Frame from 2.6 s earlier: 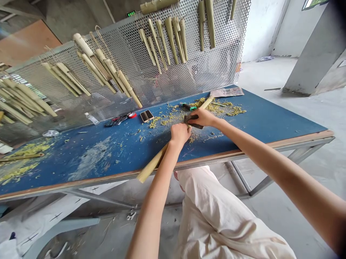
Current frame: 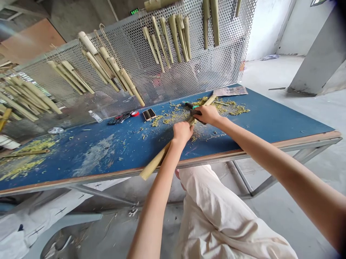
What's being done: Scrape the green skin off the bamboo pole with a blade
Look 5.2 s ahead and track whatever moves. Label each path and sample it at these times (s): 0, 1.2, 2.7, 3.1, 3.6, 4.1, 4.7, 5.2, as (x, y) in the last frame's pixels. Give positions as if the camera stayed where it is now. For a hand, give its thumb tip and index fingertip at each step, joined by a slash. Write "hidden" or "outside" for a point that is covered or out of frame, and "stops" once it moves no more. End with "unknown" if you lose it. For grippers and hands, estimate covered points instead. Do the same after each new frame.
dark metal scraping blade: (197, 115) (198, 114) (197, 116) (195, 120) (195, 120) (203, 113) stops
right hand: (194, 117)/(194, 116) (196, 115)/(196, 113) (194, 117)/(194, 113) (192, 121)/(193, 118) (192, 120)/(192, 116) (199, 112)/(201, 109) (204, 110)/(207, 114) (203, 111)/(207, 115)

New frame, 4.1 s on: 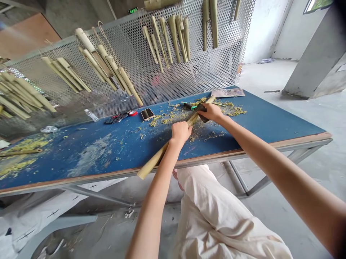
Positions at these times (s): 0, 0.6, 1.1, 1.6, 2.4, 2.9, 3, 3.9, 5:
right hand: (197, 113)/(199, 110) (202, 111)/(205, 114) (201, 111)/(205, 115) (194, 116)/(200, 117) (199, 113)/(203, 114) (198, 115)/(203, 115) (198, 115)/(203, 116) (194, 118)/(200, 119) (194, 116)/(201, 118)

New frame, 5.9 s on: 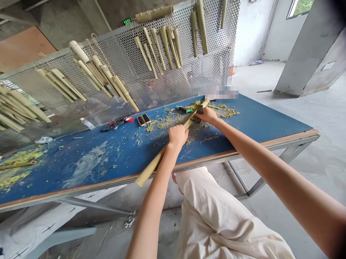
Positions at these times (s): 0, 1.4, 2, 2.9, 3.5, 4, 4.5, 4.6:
right hand: (194, 115)/(200, 118) (188, 120)/(196, 121) (188, 120)/(195, 122) (190, 116)/(199, 118) (192, 115)/(199, 117) (192, 117)/(199, 118) (189, 118)/(198, 121) (192, 116)/(199, 118)

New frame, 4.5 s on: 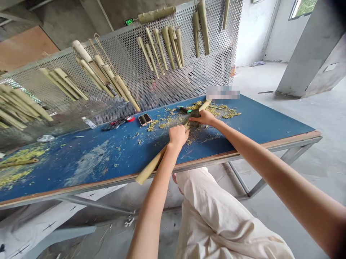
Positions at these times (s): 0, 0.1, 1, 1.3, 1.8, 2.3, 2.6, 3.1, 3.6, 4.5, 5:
long bamboo pole: (177, 136) (178, 136) (177, 136) (177, 136) (178, 136) (177, 136) (177, 137) (177, 136) (177, 136) (177, 136) (169, 131)
dark metal scraping blade: (194, 117) (198, 114) (192, 120) (192, 120) (197, 115) (194, 119) (197, 115) (194, 118) (198, 115) (205, 107) (200, 108)
left hand: (189, 130)/(182, 131) (189, 130)/(181, 131) (189, 130)/(181, 131) (189, 130)/(182, 131) (188, 130)/(182, 131) (189, 130)/(181, 131) (189, 130)/(181, 131) (189, 130)/(181, 131) (189, 130)/(181, 131) (189, 130)/(182, 132) (175, 132)/(170, 133)
right hand: (190, 118)/(199, 121) (193, 116)/(201, 119) (189, 120)/(197, 121) (188, 121)/(197, 122) (192, 116)/(200, 119) (190, 121)/(197, 123) (193, 118)/(199, 121) (190, 119)/(199, 121) (192, 117)/(200, 120) (205, 108)/(202, 107) (200, 108)/(195, 106)

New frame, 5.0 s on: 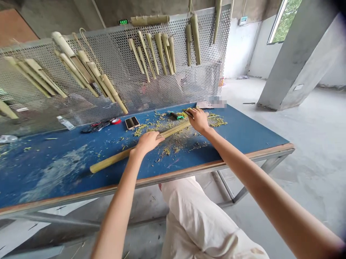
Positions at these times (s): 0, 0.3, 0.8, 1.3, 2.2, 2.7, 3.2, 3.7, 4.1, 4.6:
dark metal scraping blade: (190, 115) (184, 119) (177, 130) (173, 131) (175, 132) (165, 133) (165, 134) (166, 135) (167, 135) (170, 133)
right hand: (190, 115)/(185, 113) (186, 120)/(179, 120) (181, 127)/(177, 128) (173, 132)/(175, 132) (171, 129)/(169, 131) (165, 132)/(168, 134) (162, 134)/(169, 134) (165, 133)/(173, 133) (169, 133)/(175, 134) (169, 132)/(175, 133)

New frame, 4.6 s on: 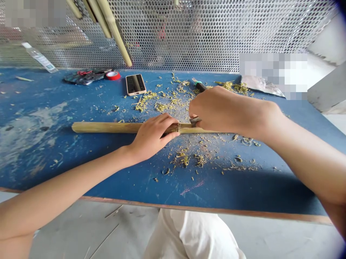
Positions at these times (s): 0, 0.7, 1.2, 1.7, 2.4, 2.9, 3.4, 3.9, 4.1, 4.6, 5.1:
dark metal scraping blade: (195, 121) (191, 121) (202, 121) (211, 121) (190, 123) (193, 120) (182, 122) (186, 121) (184, 123) (188, 121) (183, 121)
right hand: (193, 120)/(203, 124) (200, 116)/(206, 121) (209, 117)/(215, 122) (210, 114)/(221, 120) (199, 117)/(206, 123) (191, 115)/(200, 121) (181, 120)/(193, 121) (184, 122)/(194, 121) (183, 122)/(191, 121) (180, 123)/(193, 120) (185, 120)/(192, 120)

